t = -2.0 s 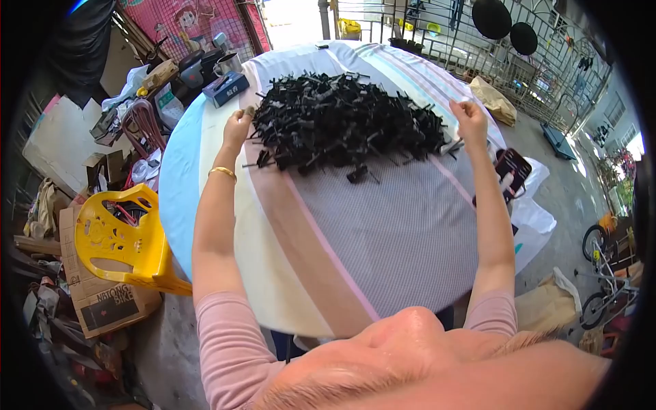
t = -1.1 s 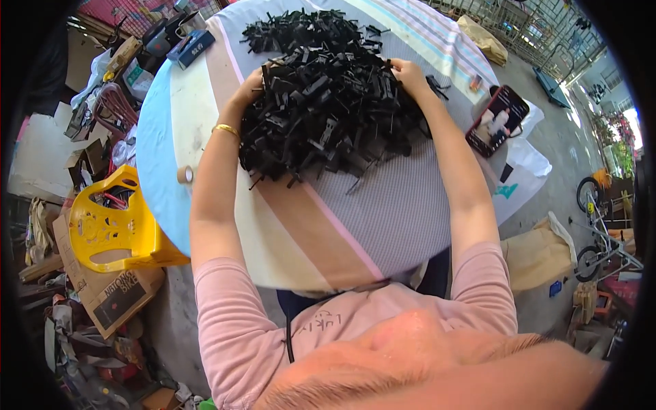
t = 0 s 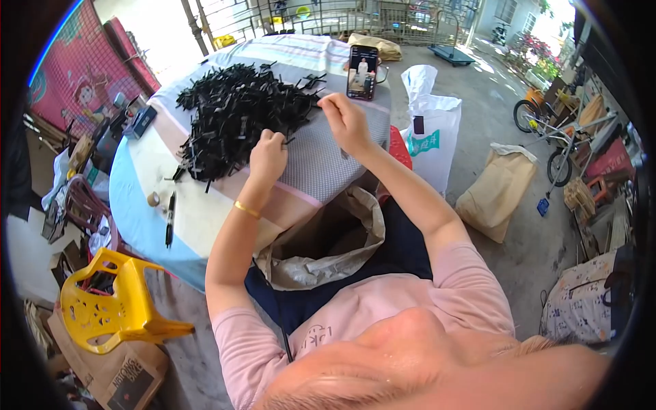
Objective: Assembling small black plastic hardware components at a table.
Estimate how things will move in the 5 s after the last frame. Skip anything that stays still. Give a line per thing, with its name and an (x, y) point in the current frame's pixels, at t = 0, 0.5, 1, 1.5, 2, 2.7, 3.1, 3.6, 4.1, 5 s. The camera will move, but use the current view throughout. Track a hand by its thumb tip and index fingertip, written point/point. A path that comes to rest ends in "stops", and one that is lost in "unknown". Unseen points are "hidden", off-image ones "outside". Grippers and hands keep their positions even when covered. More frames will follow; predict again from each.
thin metal hand tool: hidden (314, 133) (303, 134) (291, 134) (278, 135) (276, 143) (275, 147) (270, 130) (274, 127) (293, 141)
small black plastic part: (286, 140) (254, 120) (259, 126) (258, 130) (241, 128) (242, 128) (240, 132) (251, 129) stops
left hand: (281, 146)/(280, 143) (240, 125)/(243, 126) (255, 136)/(253, 136) (258, 145)/(257, 141) (243, 139)/(244, 134) (259, 142)/(252, 132) (257, 144)/(250, 137) (269, 152)/(253, 122) (265, 145)/(266, 144) (269, 146)/(259, 135)
right hand: (325, 103)/(323, 105) (295, 160)/(284, 156) (311, 161)/(315, 149) (322, 154)/(320, 146) (252, 126)/(248, 126) (263, 135)/(259, 140) (261, 140)/(259, 145) (263, 143)/(264, 136) (266, 134)/(264, 134) (269, 134)/(272, 137)

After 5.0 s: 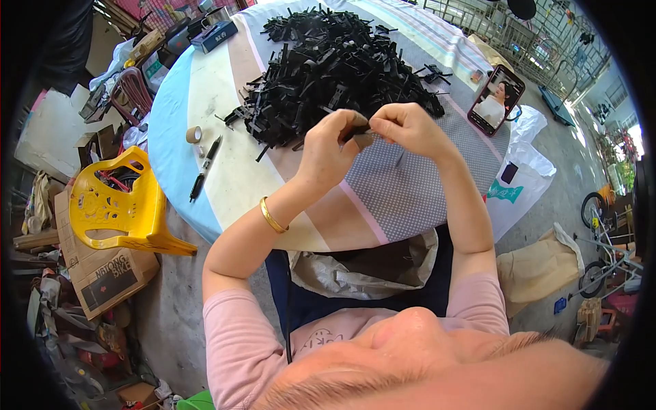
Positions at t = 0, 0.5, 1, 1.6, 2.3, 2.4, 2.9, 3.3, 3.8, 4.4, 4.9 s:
thin metal hand tool: (396, 152) (380, 124) (384, 127) (378, 146) (376, 156) (374, 120) (380, 122) (378, 156) (384, 161) (403, 96) (412, 94)
small black plastic part: (358, 130) (366, 187) stops
small black plastic part: hidden hidden (353, 121) (355, 121) (349, 111) (348, 109) (357, 130) (348, 122) (348, 125) (374, 193) (374, 193)
left hand: (361, 140)/(355, 120) (369, 164)/(361, 133) (343, 119)/(348, 107) (358, 138)/(347, 105) (348, 122)/(345, 105) (345, 117)/(343, 100) (352, 131)/(358, 111) (359, 138)/(355, 117) (358, 135)/(350, 117) (379, 171)/(381, 140) (370, 143)/(354, 97)
right hand: (369, 125)/(370, 130) (378, 123)/(375, 119) (364, 130)/(370, 126) (368, 113)/(366, 125) (361, 124)/(357, 125) (362, 123)/(359, 120) (360, 136)/(367, 123) (362, 124)/(357, 131) (363, 122)/(359, 128) (394, 100)/(401, 92) (397, 99)/(401, 95)

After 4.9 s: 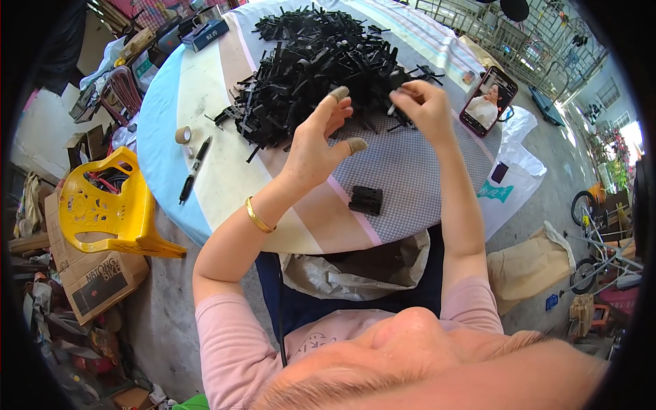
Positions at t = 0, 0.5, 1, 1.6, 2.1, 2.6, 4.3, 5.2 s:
thin metal hand tool: (406, 94) (374, 155) (377, 168) (397, 153) (387, 159) (383, 151) (388, 128) (383, 159)
small black plastic part: (394, 82) (343, 120) (338, 126) (371, 123) (361, 141) (355, 127) (368, 187) (368, 187)
left hand: (364, 144)/(349, 97) (351, 132)/(350, 106) (349, 133)/(346, 113) (351, 144)/(352, 118) (354, 148)/(358, 143) (351, 144)/(343, 134) (369, 170)/(366, 150) (355, 140)/(347, 112)
right hand: (391, 99)/(395, 95) (367, 116)/(351, 118) (358, 126)/(345, 129) (379, 116)/(376, 113) (367, 134)/(359, 127) (374, 115)/(364, 117) (390, 132)/(389, 127) (367, 124)/(357, 124)

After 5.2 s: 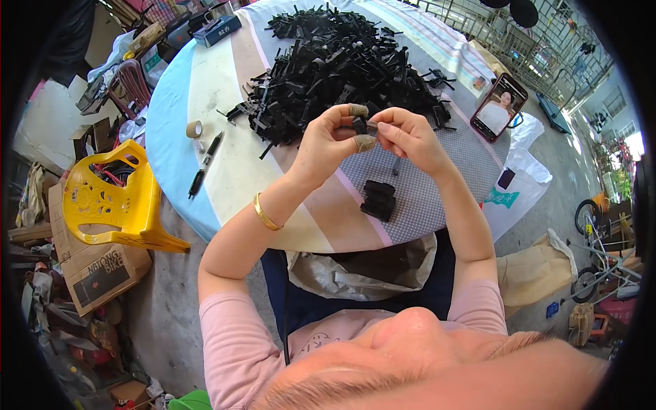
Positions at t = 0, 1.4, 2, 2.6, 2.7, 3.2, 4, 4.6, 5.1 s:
thin metal hand tool: (396, 161) (397, 127) (402, 157) (392, 158) (391, 158) (396, 169) (429, 130) (426, 108) (423, 140)
small black plastic part: (360, 125) (378, 137) (379, 139) (365, 120) (364, 119) (362, 128) (377, 179) stops
left hand: (369, 142)/(362, 113) (371, 155)/(366, 106) (372, 150)/(375, 143) (357, 136)/(358, 124) (357, 137)/(360, 123) (364, 139)/(361, 128) (384, 184)/(385, 174) (379, 169)/(380, 162) (373, 143)/(364, 111)
right hand: (382, 126)/(371, 125) (378, 135)/(379, 125) (383, 141)/(377, 128) (378, 129)/(376, 132) (377, 130)/(374, 133) (373, 133)/(369, 139) (433, 130)/(426, 123) (422, 111)/(424, 110) (411, 99)/(409, 95)

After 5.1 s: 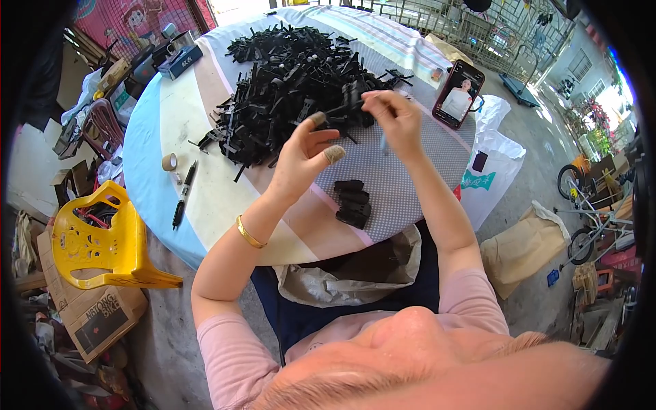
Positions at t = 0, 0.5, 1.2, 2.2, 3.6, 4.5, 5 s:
thin metal hand tool: (385, 138) (343, 148) (352, 167) (360, 136) (370, 163) (352, 138) (359, 159)
small black plastic part: (352, 97) (315, 134) (318, 131) (317, 131) (328, 140) (353, 181) (353, 181)
left hand: (338, 150)/(325, 121) (332, 159)/(308, 112) (326, 146)/(318, 130) (305, 135)/(315, 113) (335, 153)/(330, 130) (336, 151)/(325, 122) (329, 145)/(316, 120)
right hand: (368, 101)/(365, 98) (337, 148)/(334, 144) (334, 139)/(333, 145) (339, 138)/(344, 130) (344, 133)/(342, 134) (337, 145)/(335, 139) (347, 133)/(337, 119)

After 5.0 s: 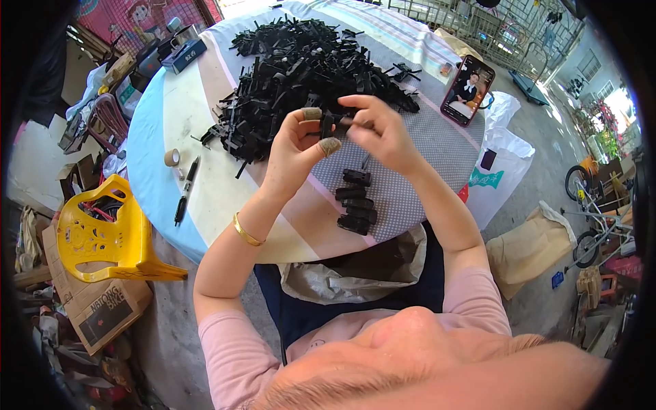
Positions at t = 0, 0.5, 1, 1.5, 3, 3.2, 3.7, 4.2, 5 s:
thin metal hand tool: (365, 157) (364, 163) (364, 169) (363, 129) (367, 116) (360, 110) (342, 95) (356, 107) (352, 158)
small black plastic part: (328, 124) (329, 127) (327, 125) (336, 140) (347, 179) (340, 178) stops
small black plastic part: hidden hidden hidden hidden hidden (352, 116) (341, 112) (328, 129) (321, 129)
left hand: (333, 142)/(321, 115) (330, 142)/(326, 127) (325, 136)/(320, 119) (329, 140)/(337, 118) (355, 182)/(358, 161) (355, 178)/(358, 171) (342, 151)/(322, 112) (312, 131)/(320, 121) (320, 138)/(313, 114)
right hand: (353, 129)/(343, 115) (340, 132)/(338, 141) (337, 135)/(335, 140) (344, 137)/(349, 131) (365, 119)/(366, 110) (360, 121)/(363, 105) (339, 100)/(334, 95) (337, 112)/(333, 102) (325, 118)/(328, 121)

